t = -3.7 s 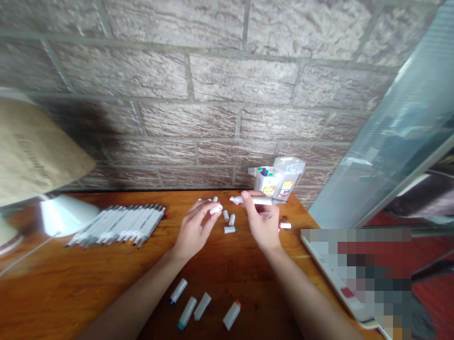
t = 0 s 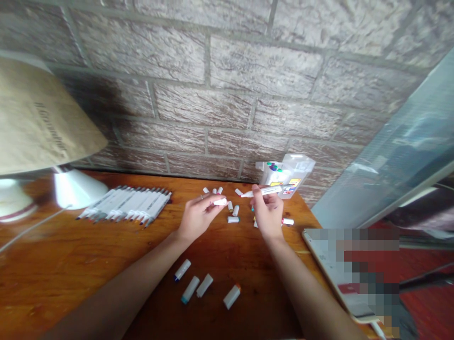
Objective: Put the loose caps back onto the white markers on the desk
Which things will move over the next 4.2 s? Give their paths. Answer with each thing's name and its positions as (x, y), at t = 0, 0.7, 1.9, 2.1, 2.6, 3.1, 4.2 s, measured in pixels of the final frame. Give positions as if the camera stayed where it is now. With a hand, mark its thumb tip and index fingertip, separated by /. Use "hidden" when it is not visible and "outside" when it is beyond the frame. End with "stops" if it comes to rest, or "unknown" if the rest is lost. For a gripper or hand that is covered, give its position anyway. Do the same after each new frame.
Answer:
white marker with pink tip: (262, 191) (251, 197) (254, 198) (254, 200) (251, 200) (239, 206) (252, 204)
white cap with pink end: (220, 202) (223, 206) (222, 206) (223, 207) (231, 219) hidden (229, 213)
left hand: (225, 205)/(227, 202) (227, 208)/(230, 205) (230, 209)/(228, 207) (231, 210)/(229, 209) (235, 223)/(233, 225) (234, 226)/(238, 223) (233, 215)/(231, 222)
right hand: (252, 185)/(251, 193) (242, 193)/(241, 198) (238, 197)/(235, 199) (238, 197)/(235, 200) (236, 198)/(235, 202) (226, 207)/(223, 211) (239, 195)/(235, 193)

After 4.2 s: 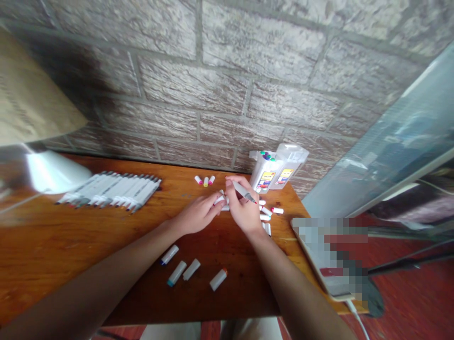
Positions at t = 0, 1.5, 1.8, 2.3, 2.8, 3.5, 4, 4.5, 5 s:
white marker with pink tip: (243, 192) (246, 186) (244, 187) (242, 185) (229, 190) (234, 187) (210, 184) (223, 177) (233, 179)
white cap with pink end: (219, 200) (216, 197) (216, 199) (216, 200) (215, 206) (218, 206) (217, 210) (216, 213) (218, 214)
left hand: (223, 202)/(221, 209) (223, 198)/(219, 202) (222, 200)/(223, 201) (221, 201)/(223, 205) (223, 208)/(227, 208) (226, 209)/(225, 212) (225, 216)/(227, 210) (227, 218)/(226, 217) (222, 221)/(224, 217)
right hand: (229, 182)/(226, 181) (233, 180)/(228, 189) (233, 180)/(227, 189) (228, 182)/(226, 192) (216, 191)/(225, 206) (219, 189)/(226, 205) (208, 201)/(219, 211) (220, 184)/(215, 192) (227, 182)/(224, 185)

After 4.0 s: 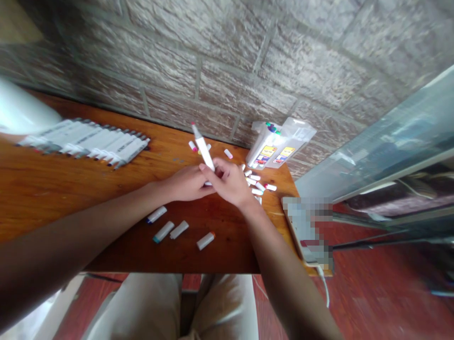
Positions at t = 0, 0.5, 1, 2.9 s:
white marker with pink tip: (204, 153) (220, 147) (231, 151) (227, 158)
right hand: (200, 171)/(211, 183) (216, 154)/(209, 163) (224, 152)/(220, 156) (202, 173)/(201, 175)

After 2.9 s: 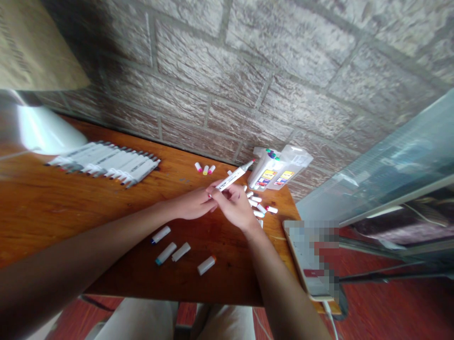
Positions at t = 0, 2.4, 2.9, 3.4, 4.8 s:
white marker with pink tip: (231, 178) (200, 187) (207, 182) (243, 182) (232, 193)
right hand: (208, 190)/(207, 192) (198, 204)/(208, 210) (199, 204)/(212, 212) (223, 179)/(217, 176) (226, 175)/(208, 183)

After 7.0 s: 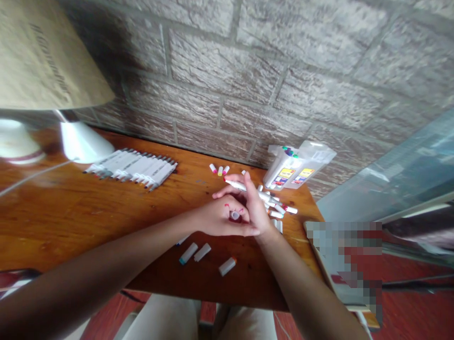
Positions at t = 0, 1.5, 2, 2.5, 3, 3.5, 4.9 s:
white marker with pink tip: (253, 193) (264, 190) (232, 244) (245, 237) (258, 229) (194, 259) (231, 165)
white cap with pink end: (235, 215) (234, 204) (237, 204) (239, 204) (232, 187) (207, 156) (202, 165)
left hand: (254, 233)/(242, 235) (247, 213)/(240, 216) unknown
right hand: (245, 173)/(225, 181) (261, 168)/(235, 183) (206, 222)/(210, 236) unknown

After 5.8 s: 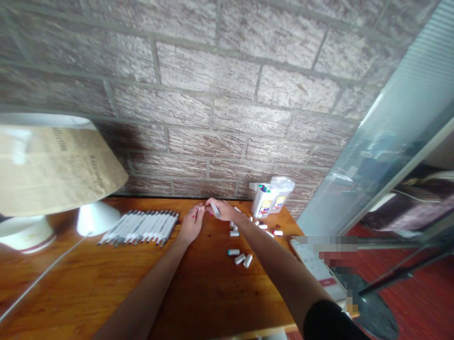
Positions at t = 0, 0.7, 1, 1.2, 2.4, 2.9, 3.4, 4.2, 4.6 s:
white marker with pink tip: (215, 209) (253, 213) (257, 212) (255, 215) (252, 214) (248, 221) (257, 214) (250, 223) (248, 222)
white cap with pink end: (199, 210) (211, 214) (218, 219) (217, 219) (219, 224) (220, 226) (217, 223) (220, 222) (222, 225)
left hand: (204, 207)/(205, 209) (218, 217)/(214, 217) (222, 221)/(222, 223) (221, 219)/(222, 223) (225, 222)/(226, 226) (222, 222)/(220, 230) (219, 221)/(216, 226) (223, 224)/(224, 223) (224, 226)/(226, 225)
right hand: (208, 210)/(207, 208) (244, 207)/(238, 215) (252, 205)/(251, 217) (249, 205)/(249, 217) (247, 209)/(245, 218) (235, 221)/(234, 220) (244, 215)/(243, 213) (235, 222)/(233, 219) (234, 222)/(232, 223)

